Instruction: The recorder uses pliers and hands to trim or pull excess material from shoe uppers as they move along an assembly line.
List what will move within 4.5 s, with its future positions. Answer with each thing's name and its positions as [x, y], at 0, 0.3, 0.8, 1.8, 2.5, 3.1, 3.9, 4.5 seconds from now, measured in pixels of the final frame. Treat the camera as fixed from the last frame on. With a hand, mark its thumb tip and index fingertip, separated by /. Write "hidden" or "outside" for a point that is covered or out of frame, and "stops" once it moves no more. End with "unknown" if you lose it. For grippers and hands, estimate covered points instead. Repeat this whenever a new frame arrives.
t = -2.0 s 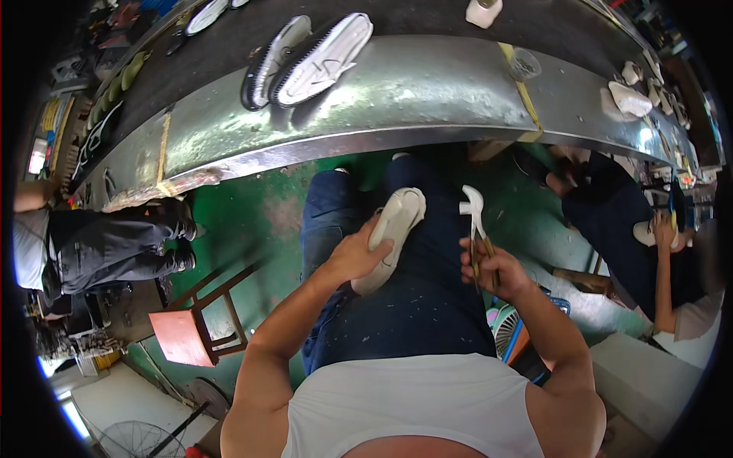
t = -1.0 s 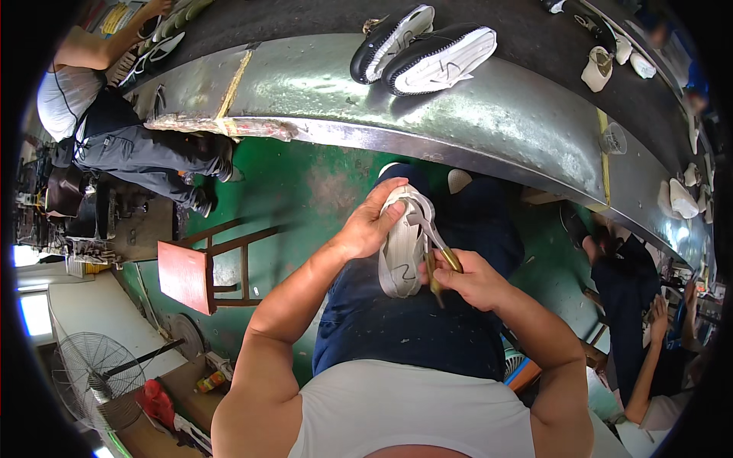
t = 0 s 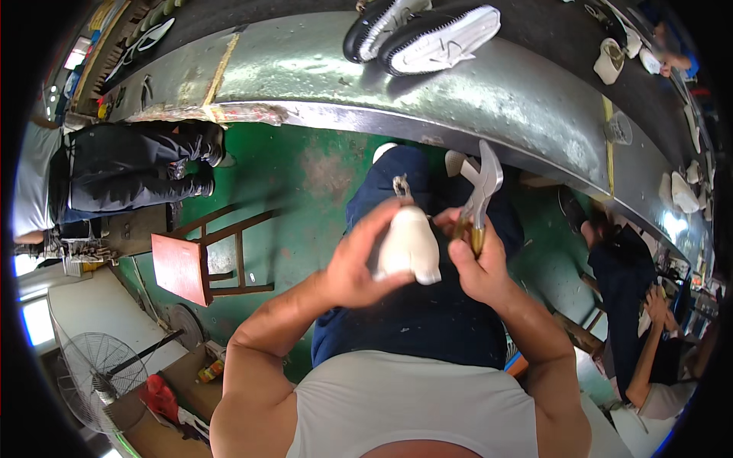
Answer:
metal lasting pliers: [481, 200] [453, 235] [490, 172] [500, 239] [458, 255] [489, 235] [498, 241] [488, 249]
cream shoe on a last: [409, 244] [420, 282] [445, 219] [457, 230] [456, 223] [462, 222] [465, 220] [454, 224]
left hand: [410, 277]/[401, 204] [419, 313]/[419, 253] [432, 240]/[428, 199] [434, 254]/[450, 213] [427, 204]/[436, 213] [452, 234]/[465, 207] [435, 253]/[439, 208] [444, 227]/[441, 210]
right hand: [444, 242]/[445, 218] [428, 270]/[431, 236] [455, 212]/[475, 187] [497, 262]/[500, 253] [466, 274]/[471, 263] [498, 266]/[500, 257] [487, 265]/[486, 258] [491, 279]/[489, 273]

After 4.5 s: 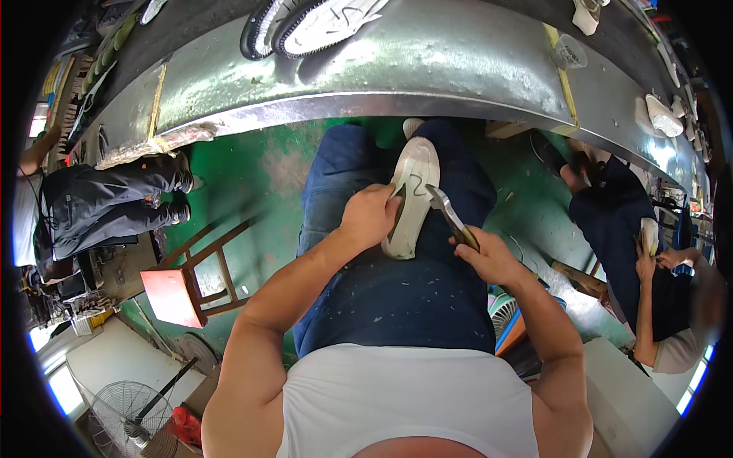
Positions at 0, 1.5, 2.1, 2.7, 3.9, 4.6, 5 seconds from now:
metal lasting pliers: [450, 215] [433, 209] [433, 168] [433, 227] [462, 241] [473, 203] [470, 197]
cream shoe on a last: [410, 197] [409, 197] [409, 200] [410, 202] [411, 206] [420, 197] outside
left hand: [400, 202]/[393, 186] [414, 176]/[412, 169] [423, 184]/[409, 176] [425, 187]/[417, 176] [409, 234]/[386, 195] [401, 221]/[399, 168] outside
right hand: [460, 247]/[458, 241] [432, 231]/[426, 234] [444, 183]/[452, 194] [448, 245]/[453, 229] [471, 258]/[477, 262] [473, 211]/[460, 220] [474, 207]/[459, 218]

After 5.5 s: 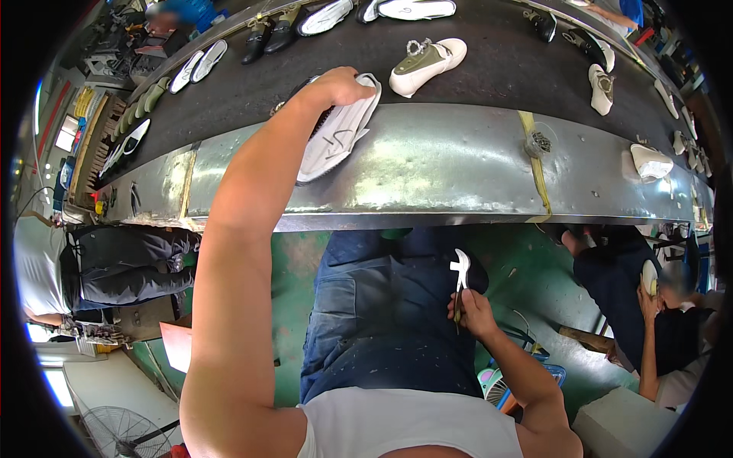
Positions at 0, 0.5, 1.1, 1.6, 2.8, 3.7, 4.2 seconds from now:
metal lasting pliers: [460, 281] [445, 294] [411, 287] [424, 293] [425, 321] [431, 296] [429, 285]
black loafer with white underside: [338, 129] [381, 298] [383, 303] [391, 302] [414, 290] stops
left hand: [370, 93]/[359, 76] [385, 278]/[369, 238] [381, 269]/[381, 246] [393, 269]/[393, 249] [396, 329]/[391, 281] [390, 290]/[389, 274] [402, 297]/[396, 271]
right hand: [464, 289]/[452, 297] [444, 324]/[442, 308] [413, 313]/[414, 312] [434, 321]/[438, 313] [448, 335]/[444, 312] [452, 313]/[448, 287] [463, 301]/[454, 275]

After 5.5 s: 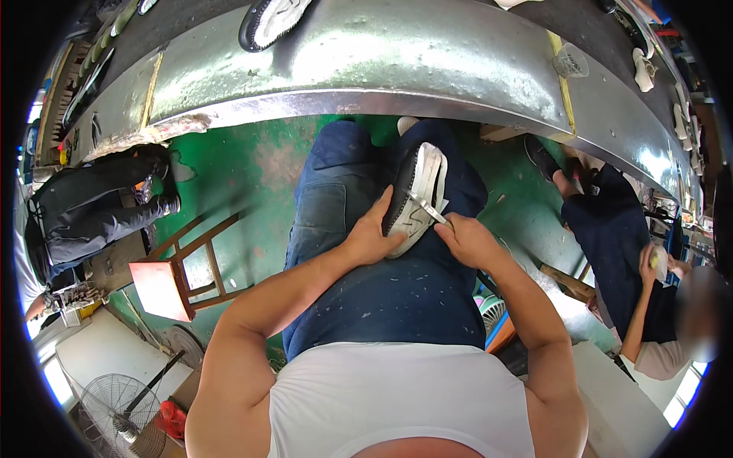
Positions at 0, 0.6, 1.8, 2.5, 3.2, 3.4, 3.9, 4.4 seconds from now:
metal lasting pliers: [429, 211] [463, 204] [423, 208] [430, 202] [456, 194] [426, 173] [429, 236] [419, 236]
black loafer with white underside: [416, 197] [399, 204] [401, 201] [407, 203] [411, 204] [409, 205] [406, 205] [403, 205]
left hand: [402, 229]/[385, 184] [416, 183]/[404, 138] [392, 187]/[387, 170] [399, 186]/[400, 171] [412, 180]/[408, 176] [417, 188]/[408, 179] [415, 192]/[409, 181] [409, 195]/[403, 181]
right hand: [440, 225]/[447, 223] [457, 235]/[457, 224] [426, 236]/[424, 235] [433, 220]/[434, 228] [455, 213]/[452, 225] [435, 194]/[448, 204] [450, 253]/[448, 239] [434, 249]/[439, 239]

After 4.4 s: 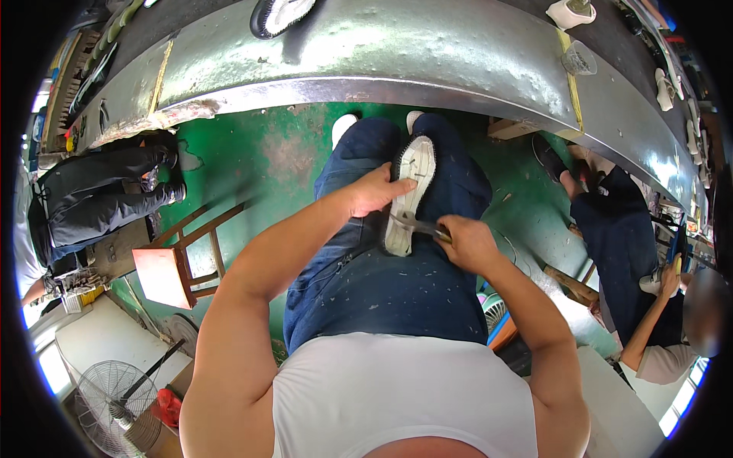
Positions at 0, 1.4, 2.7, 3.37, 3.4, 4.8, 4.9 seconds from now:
metal lasting pliers: [424, 227] [608, 125] [622, 141] [617, 132] [619, 131] [453, 146] [443, 164]
black loafer with white underside: [409, 196] [419, 185] outside stops
black loafer with white underside: [283, 14] [283, 14] [283, 14] [283, 14] [283, 14] [418, 175] [419, 180]
black loafer with white underside: hidden outside outside outside outside [217, 21] [217, 21]
black loafer with white underside: hidden outside outside outside outside [177, 40] [177, 40]
left hand: [416, 185]/[410, 172] [434, 165]/[422, 142] outside outside outside [409, 174]/[400, 137] [406, 179]/[398, 150]
right hand: [438, 240]/[444, 231] [595, 143]/[605, 137] [620, 149]/[629, 152] [617, 140]/[626, 144] [617, 138]/[626, 142] [425, 181]/[429, 168] [411, 186]/[423, 168]

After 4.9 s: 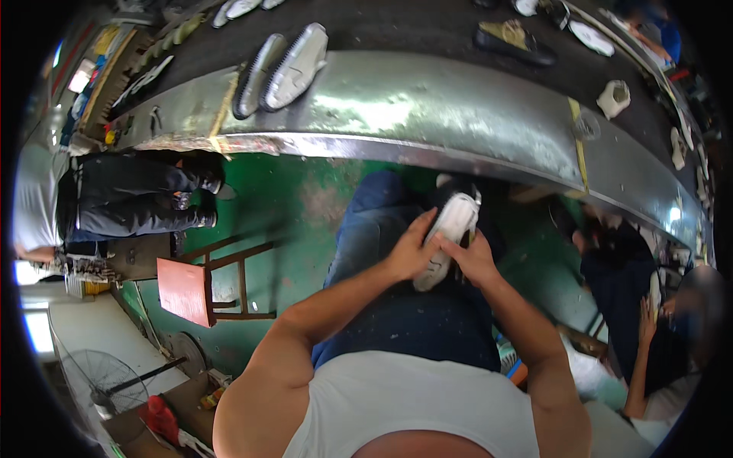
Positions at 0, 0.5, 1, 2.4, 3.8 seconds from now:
metal lasting pliers: [470, 223] [457, 216] [457, 188] [447, 225] [450, 257]
black loafer with white underside: [448, 237] [429, 240] [428, 241] [422, 241] [446, 240]
left hand: [439, 234]/[432, 210] [445, 217]/[442, 180] [429, 215]/[434, 191] [425, 206]/[426, 187] [435, 273]/[431, 231]
right hand: [443, 242]/[452, 227] [450, 250]/[452, 226] [455, 217]/[460, 207] [445, 244]/[452, 243] [481, 268]/[476, 247]

